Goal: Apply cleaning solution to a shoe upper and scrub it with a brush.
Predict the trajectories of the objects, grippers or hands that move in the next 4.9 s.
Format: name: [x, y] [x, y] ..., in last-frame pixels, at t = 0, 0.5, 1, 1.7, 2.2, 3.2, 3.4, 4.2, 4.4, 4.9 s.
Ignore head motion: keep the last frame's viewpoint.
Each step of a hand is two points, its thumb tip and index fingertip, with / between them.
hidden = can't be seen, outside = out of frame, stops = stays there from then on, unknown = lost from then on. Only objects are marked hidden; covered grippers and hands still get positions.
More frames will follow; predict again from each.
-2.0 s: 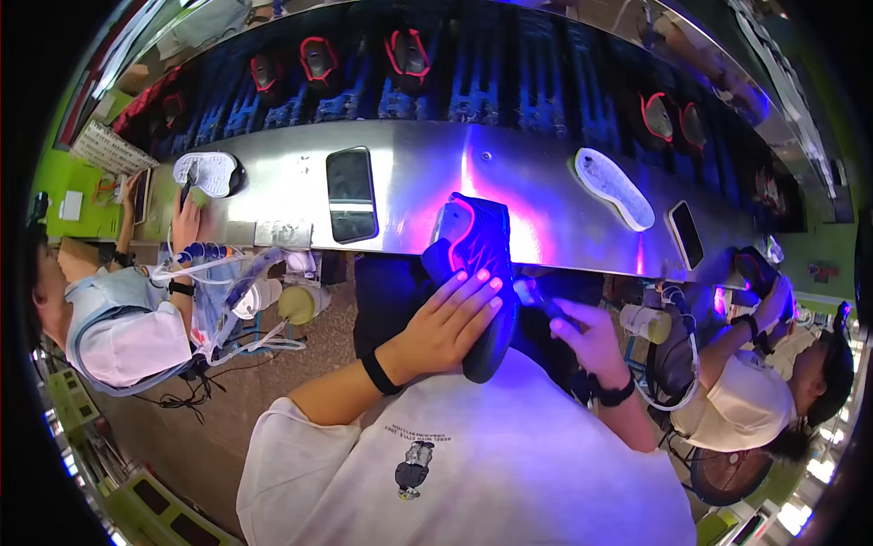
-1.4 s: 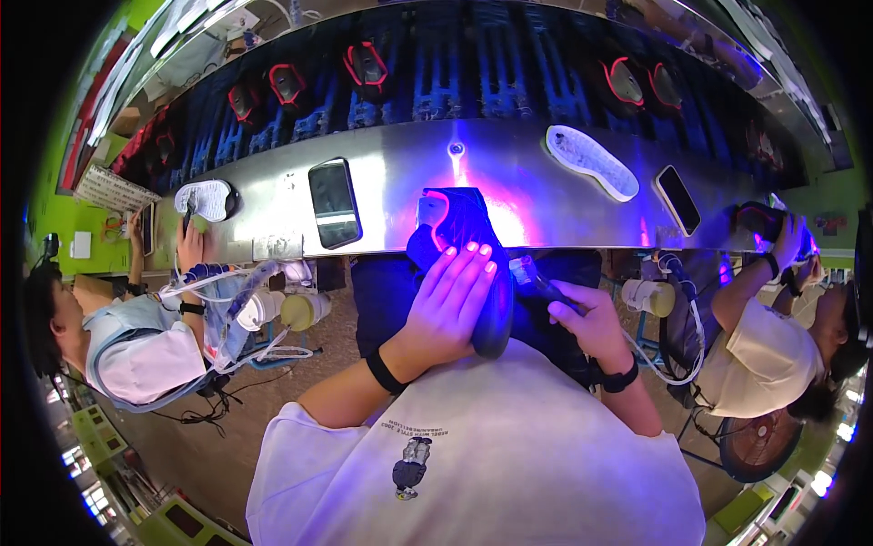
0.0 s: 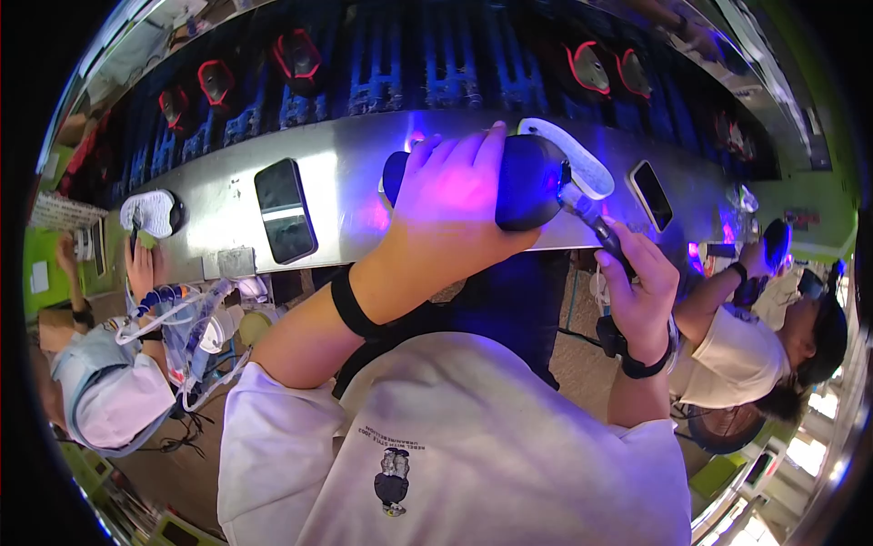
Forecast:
black-handled brush: [597, 227] [578, 179] [588, 210] [562, 227] [566, 303] [612, 249] [598, 230] [572, 237] [596, 233] [621, 283]
black shoe upper with red trim: [475, 182] [467, 191] [497, 247] [510, 271] [478, 266] [487, 247] [480, 244] [517, 250] [494, 185] [499, 243]
left hand: [523, 228]/[504, 118] [458, 257]/[440, 150] [507, 316]/[499, 214] [514, 266]/[502, 228] [485, 255]/[455, 201] [434, 208]/[473, 234] [431, 223]/[486, 263] [492, 235]/[498, 203] [501, 249]/[483, 162] [447, 250]/[504, 232]
right hand: [597, 255]/[605, 219] [573, 211]/[574, 177] [594, 237]/[597, 199] [568, 255]/[566, 227] [578, 326]/[571, 299] [621, 273]/[627, 239] [614, 255]/[617, 218] [576, 257]/[578, 233] [598, 260]/[597, 236] [625, 311]/[631, 269]

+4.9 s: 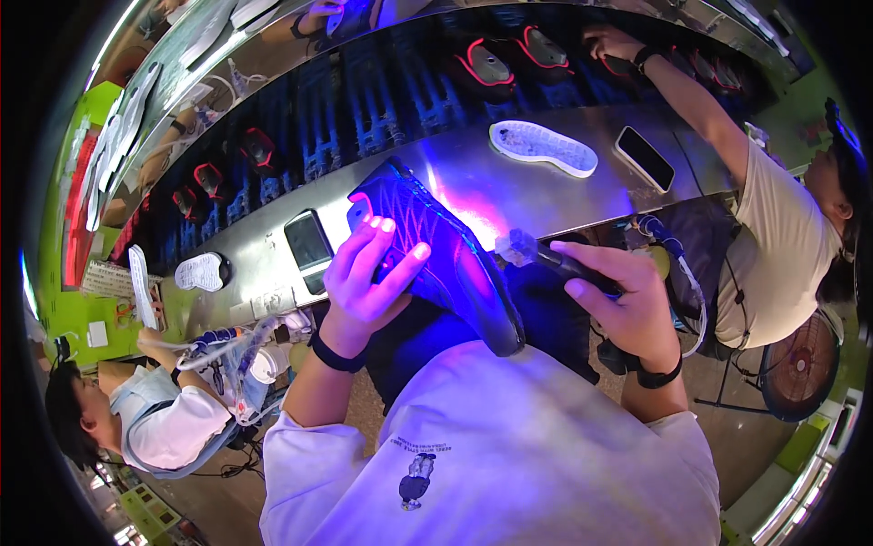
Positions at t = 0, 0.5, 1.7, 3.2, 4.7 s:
black-handled brush: [554, 261] [531, 257] [559, 272] [592, 210] [564, 176]
black shoe upper with red trim: [436, 253] [423, 248] [446, 243] [399, 158] hidden
black shoe upper with red trim: [487, 66] [487, 66] [487, 66] [487, 66] [394, 86]
left hand: [402, 268]/[426, 244] [387, 255]/[422, 245] [419, 273]/[415, 216] [384, 119]/[377, 119] [385, 68]/[373, 69]
right hand: [570, 288]/[560, 244] [556, 280]/[539, 238] [564, 294]/[555, 254] [590, 240]/[587, 215] [565, 202]/[566, 184]

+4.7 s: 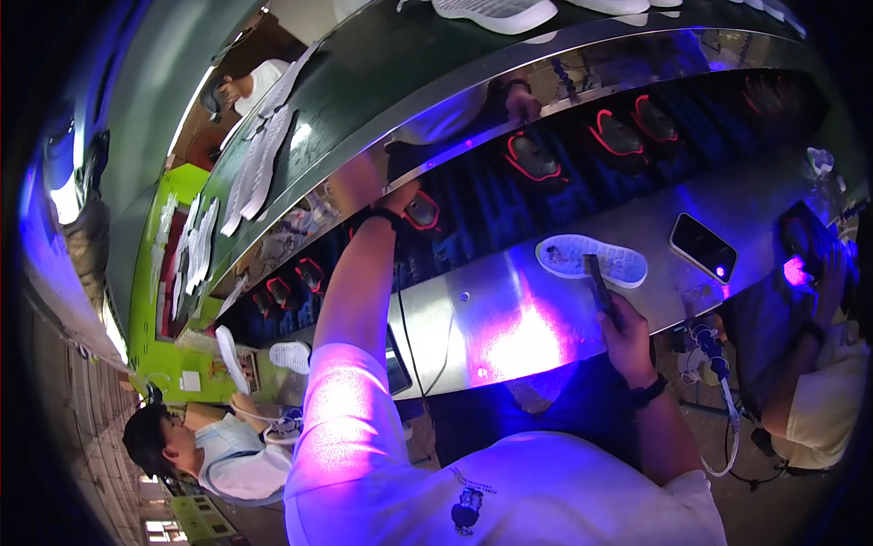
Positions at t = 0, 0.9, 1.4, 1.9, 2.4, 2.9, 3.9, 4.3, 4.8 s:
black-handled brush: [599, 287] [634, 330] [648, 346] [620, 351] [535, 332] [551, 360] [577, 398] [599, 400] [632, 392]
black shoe upper with red trim: [420, 209] [401, 225] stops
black shoe upper with red trim: [533, 157] [471, 286] [478, 351] [417, 384] [467, 400] [472, 399] [479, 405] [490, 408] [521, 373]
left hand: [419, 180]/[410, 180] [455, 283]/[465, 277] [548, 352]/[549, 302] [492, 372]/[449, 324] [498, 431]/[494, 413] [506, 434]/[502, 413] [525, 426]/[512, 390] [543, 411]/[526, 368] [574, 380]/[545, 321]
right hand: [599, 318]/[602, 295] [635, 350]/[640, 325] [640, 383]/[645, 347] [620, 378]/[622, 347] [545, 345]/[541, 324] [555, 378]/[555, 357] [584, 418]/[579, 391] [604, 423]/[599, 396] [631, 415]/[635, 384]

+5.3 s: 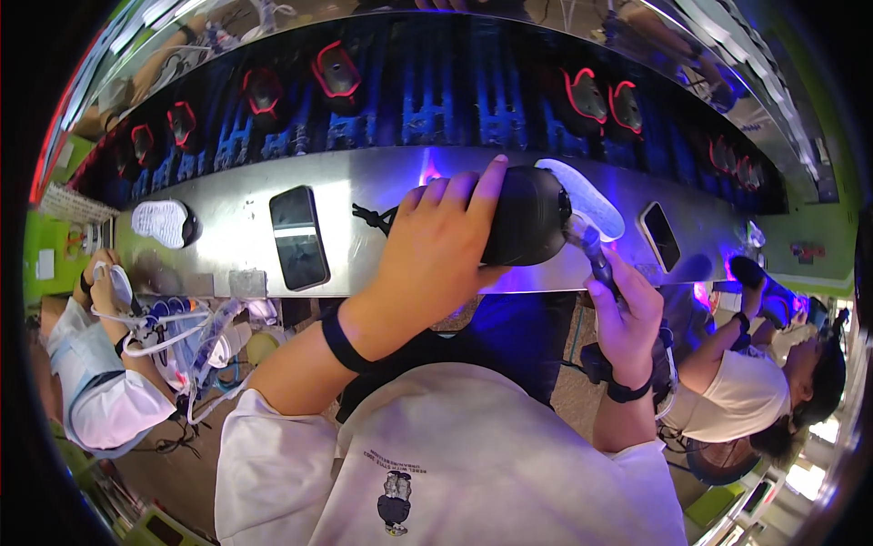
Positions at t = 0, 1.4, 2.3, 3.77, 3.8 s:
black-handled brush: [595, 253] [573, 260] [588, 355] [582, 272] [582, 274]
black shoe upper with red trim: [484, 218] [528, 302] [496, 328] [480, 294] [479, 295]
left hand: [500, 262]/[492, 157] [525, 298]/[508, 255] [486, 298]/[473, 255] [450, 298]/[520, 352] [450, 304]/[523, 355]
right hand: [584, 288]/[592, 252] [576, 286]/[579, 254] [598, 376]/[590, 349] [586, 289]/[586, 254] [583, 291]/[582, 258]

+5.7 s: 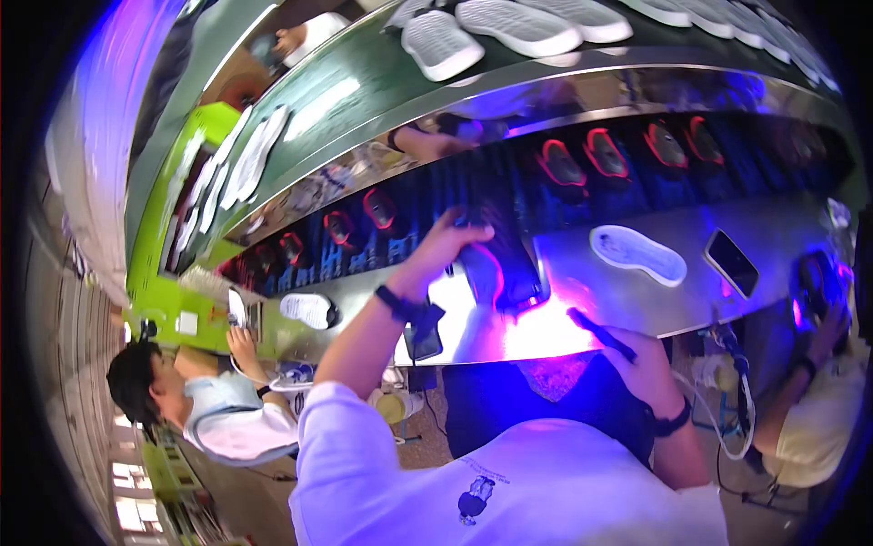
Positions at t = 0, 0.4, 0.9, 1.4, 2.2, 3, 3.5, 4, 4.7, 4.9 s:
black-handled brush: [600, 334] [652, 312] [638, 274] [628, 273] [633, 273] [685, 321] [602, 326] [585, 328] [600, 371] [605, 373]
black shoe upper with red trim: [499, 255] [427, 206] [403, 212] stops
black shoe upper with red trim: [561, 165] [561, 165] [560, 177] [468, 188] [447, 199] stops
black shoe upper with red trim: [606, 156] [606, 156] [606, 156] [606, 156] [562, 243] [527, 341] [505, 374] [518, 369] [520, 373] [524, 374]
left hand: [486, 234]/[482, 217] [430, 184]/[423, 178] [553, 141]/[537, 136] [468, 159]/[456, 151] [524, 237]/[529, 230] [563, 347]/[583, 315] [551, 401]/[523, 363] [542, 410]/[541, 388] [546, 410]/[549, 384] [551, 405]/[553, 375]
right hand: [604, 348]/[600, 324] [653, 340]/[657, 317] [633, 303]/[633, 285] [629, 303]/[628, 284] [628, 300]/[634, 282] [675, 352]/[683, 322] [607, 341]/[605, 317] [590, 342]/[589, 324] [605, 391]/[602, 369] [608, 389]/[603, 368]

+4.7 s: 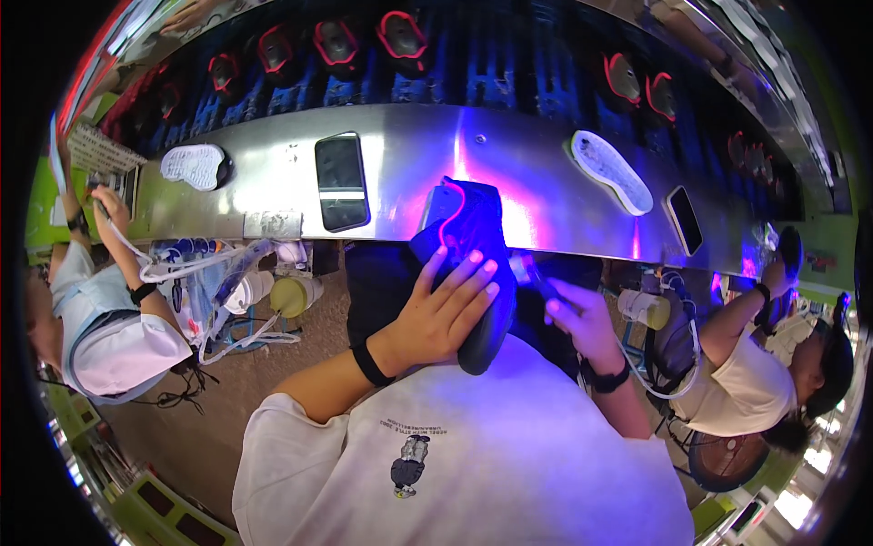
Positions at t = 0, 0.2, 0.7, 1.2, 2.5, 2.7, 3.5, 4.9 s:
black-handled brush: [540, 284] [548, 287] [581, 314] [627, 301] [631, 204] [625, 218] [615, 277] [663, 279]
black shoe upper with red trim: [471, 263] [485, 265] [552, 273] [588, 230] [593, 232] [607, 244] [620, 248] [627, 241]
left hand: [479, 321]/[494, 286] [488, 315]/[503, 275] [533, 309]/[558, 245] [576, 266]/[590, 188] [551, 298]/[550, 207] [562, 286]/[554, 217] [562, 233]/[541, 201] [551, 193]/[564, 219]
right hand: [546, 308]/[541, 283] [552, 307]/[544, 281] [583, 336]/[576, 308] [618, 325]/[630, 296] [632, 236]/[634, 200] [628, 242]/[630, 208] [622, 298]/[617, 269] [666, 303]/[671, 272]

